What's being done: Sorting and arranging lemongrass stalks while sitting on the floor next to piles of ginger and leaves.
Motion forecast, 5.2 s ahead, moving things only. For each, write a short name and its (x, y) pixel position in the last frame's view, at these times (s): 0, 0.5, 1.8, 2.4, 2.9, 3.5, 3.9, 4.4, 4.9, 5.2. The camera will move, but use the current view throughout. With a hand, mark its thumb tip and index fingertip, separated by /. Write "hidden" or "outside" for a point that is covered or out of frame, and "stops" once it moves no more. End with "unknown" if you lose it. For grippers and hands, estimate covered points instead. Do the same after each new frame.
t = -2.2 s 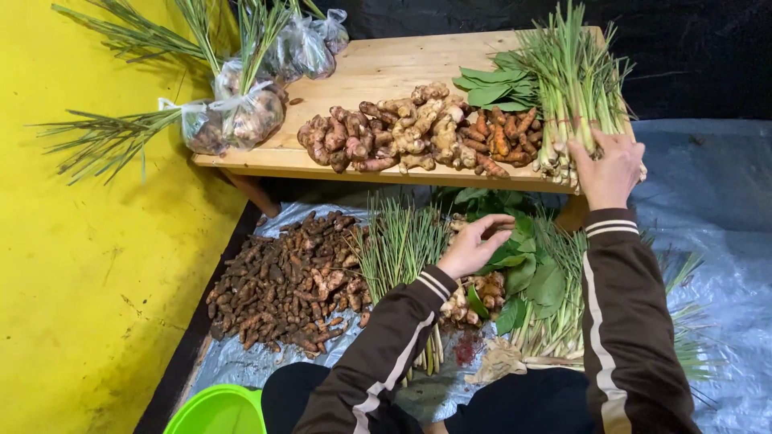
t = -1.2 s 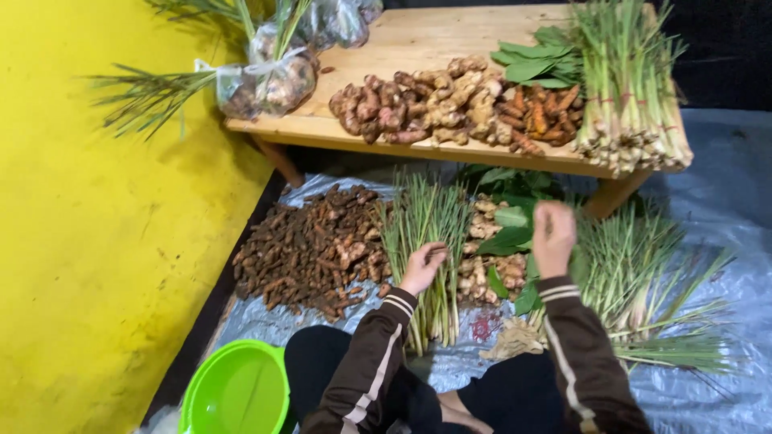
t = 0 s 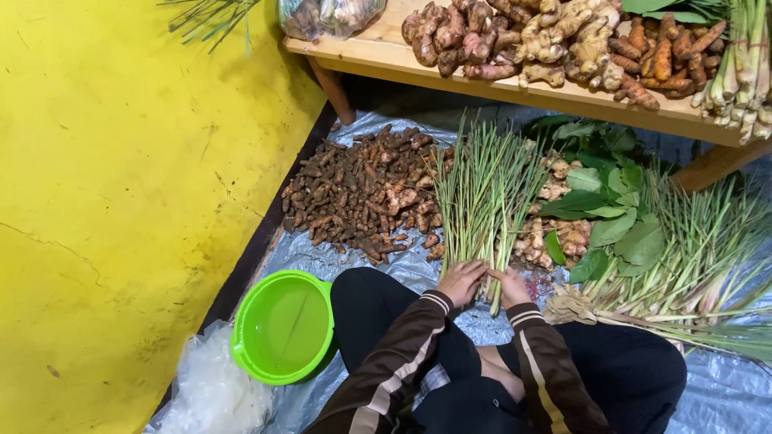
bunch of lemongrass stalks: hidden (531, 205) (548, 215) (482, 203) (452, 204) (410, 217) (415, 207) (422, 197) (398, 200) (395, 204)
left hand: (480, 281)/(490, 264) (485, 291)/(486, 262) (461, 242)/(468, 248) (488, 248)/(490, 226) (489, 220)/(473, 216) (423, 204)/(432, 221) (436, 203)/(449, 225) (436, 203)/(446, 214) (409, 205)/(429, 222) (413, 209)/(432, 227)
right hand: (487, 269)/(490, 267) (507, 253)/(508, 263) (524, 258)/(525, 264) (484, 265)/(488, 264) (473, 268)/(478, 261) (537, 243)/(508, 240) (475, 257)/(484, 236) (503, 251)/(504, 244) (480, 257)/(483, 251) (507, 251)/(485, 233)

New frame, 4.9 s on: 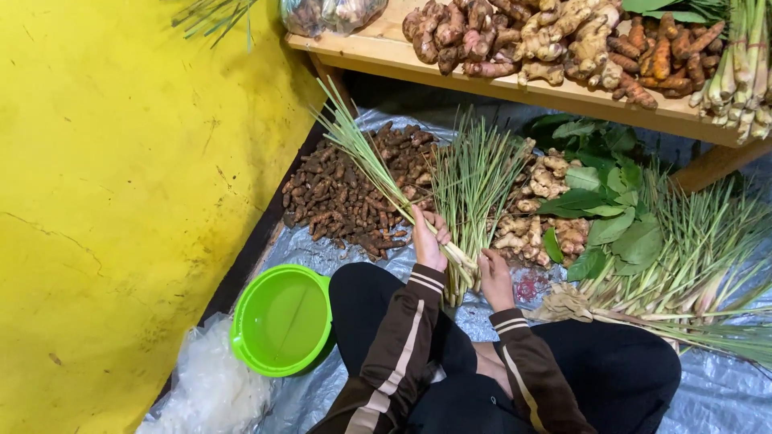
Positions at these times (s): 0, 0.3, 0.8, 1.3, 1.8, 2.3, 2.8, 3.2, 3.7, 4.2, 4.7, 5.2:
bunch of lemongrass stalks: (398, 199) (395, 203) (400, 196) (401, 192) (394, 206) (397, 205) (396, 211) (416, 229) (413, 236) (419, 281) (455, 305) (445, 312)
left hand: (409, 204)/(429, 221) (413, 209)/(432, 226) (431, 207)/(449, 222) (436, 206)/(452, 222) (421, 206)/(438, 225) (425, 204)/(439, 223) (439, 209)/(450, 231) (374, 201)/(392, 209) (476, 239)/(454, 190) (504, 268)/(488, 267) (507, 279)/(498, 287) (489, 259)/(490, 268)
right hand: (480, 256)/(483, 249) (507, 250)/(485, 232) (468, 253)/(481, 253) (476, 248)/(478, 250) (482, 249)/(480, 243) (485, 251)/(482, 250) (491, 241)/(486, 243) (521, 244)/(516, 243) (510, 246)/(506, 247) (563, 235)/(517, 234) (507, 248)/(508, 253) (544, 249)/(543, 250)

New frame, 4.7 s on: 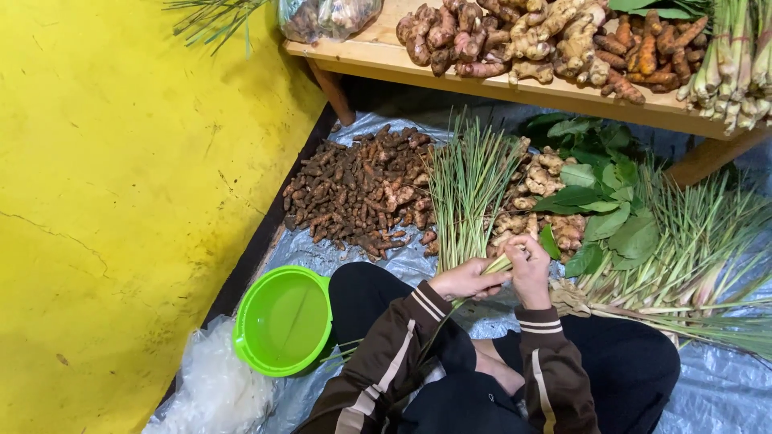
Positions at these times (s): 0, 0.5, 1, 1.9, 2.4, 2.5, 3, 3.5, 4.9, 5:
bunch of lemongrass stalks: (452, 301) (444, 309) (444, 313) (446, 312) (448, 311) (451, 310) (449, 306) (450, 300) (438, 208) (450, 187)
red rubber band: hidden hidden (518, 288) (529, 275) (524, 254) (518, 249) (496, 257) (498, 246) hidden hidden
left hand: (504, 275)/(495, 283) (487, 256)/(489, 265) (484, 258)/(476, 268) (488, 258)/(483, 267) (492, 258)/(485, 268) (494, 261)/(487, 269) (486, 268)/(483, 258) (483, 243)/(481, 240) (498, 248)/(501, 230) (496, 248)/(492, 237)
right hand: (503, 244)/(505, 248) (542, 246)/(542, 247) (509, 290)/(520, 292) (526, 274)/(541, 270) (527, 256)/(539, 250) (513, 257)/(530, 246) (496, 262)/(500, 247) (536, 262)/(531, 240) (535, 245)/(533, 245) (531, 248)/(528, 244)

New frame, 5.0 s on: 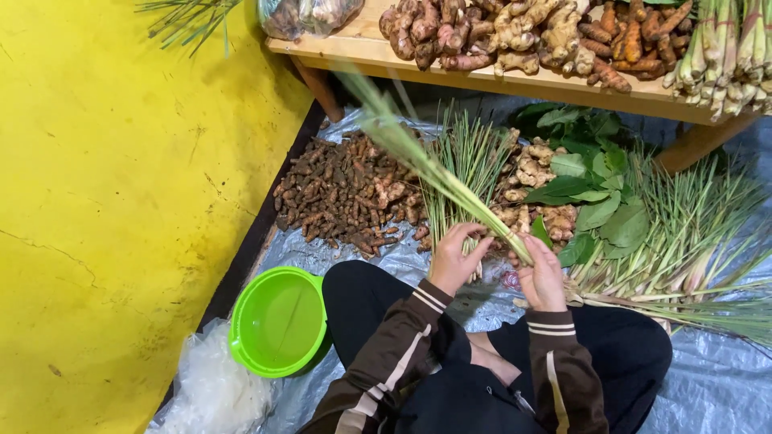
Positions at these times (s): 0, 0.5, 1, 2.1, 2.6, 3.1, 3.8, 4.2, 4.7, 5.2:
bunch of lemongrass stalks: (444, 181) (462, 159) (453, 160) (489, 154) (489, 148) (503, 145) (739, 23) (744, 11) (727, 22) outside
red rubber band: hidden hidden hidden hidden hidden hidden (756, 110) outside outside outside
left hand: (492, 240)/(487, 229) (500, 246)/(498, 236) (483, 222)/(479, 209) (497, 236)/(493, 218) (495, 228)/(486, 208) (510, 226)/(506, 205) (659, 128)/(659, 107) (647, 141)/(679, 97) (646, 179)/(672, 133) (505, 213)/(505, 196)
right hand: (526, 239)/(523, 235) (514, 250)/(511, 238) (506, 246)/(500, 236) (503, 253)/(495, 249) (501, 256)/(494, 241) (507, 257)/(503, 240) (675, 163)/(693, 140) (702, 84)/(733, 53) (693, 91)/(713, 68) (635, 169)/(641, 160)

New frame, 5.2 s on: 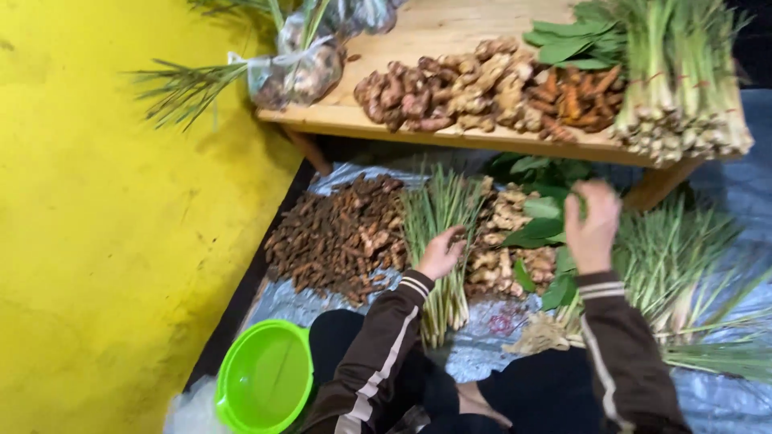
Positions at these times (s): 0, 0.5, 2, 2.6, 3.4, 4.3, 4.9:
left hand: (465, 242)/(465, 226) (412, 282)/(412, 275) (415, 252)/(417, 252) (427, 288)/(429, 279) (421, 284)/(423, 275) (424, 287)/(426, 274) (423, 290)/(425, 281)
right hand: (567, 195)/(571, 187) (451, 304)/(459, 290) (427, 310)/(432, 291) (450, 282)/(446, 287) (449, 314)/(460, 304) (436, 316)/(440, 318) (421, 303)/(426, 308)

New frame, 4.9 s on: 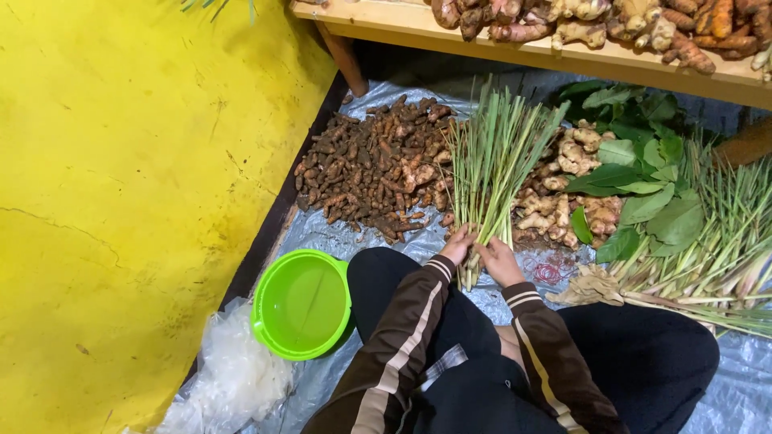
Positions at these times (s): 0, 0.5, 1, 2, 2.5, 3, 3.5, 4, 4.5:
bunch of lemongrass stalks: (489, 205) (470, 199) (463, 192) (460, 199) (452, 197) (420, 204) (423, 215) (445, 246) (497, 261)
left hand: (473, 233)/(475, 224) (484, 233)/(469, 228) (475, 230)/(471, 214) (460, 220)/(465, 228) (472, 221)/(479, 224) (458, 204)/(464, 225) (498, 215)/(509, 209) (515, 248)/(511, 236) (559, 255)/(546, 263)
right hand: (475, 246)/(479, 251) (468, 252)/(471, 249) (486, 236)/(489, 233) (470, 248)/(478, 241) (467, 248)/(470, 233) (521, 226)/(490, 230) (518, 219)/(514, 222) (537, 219)/(534, 222) (587, 213)/(560, 213)

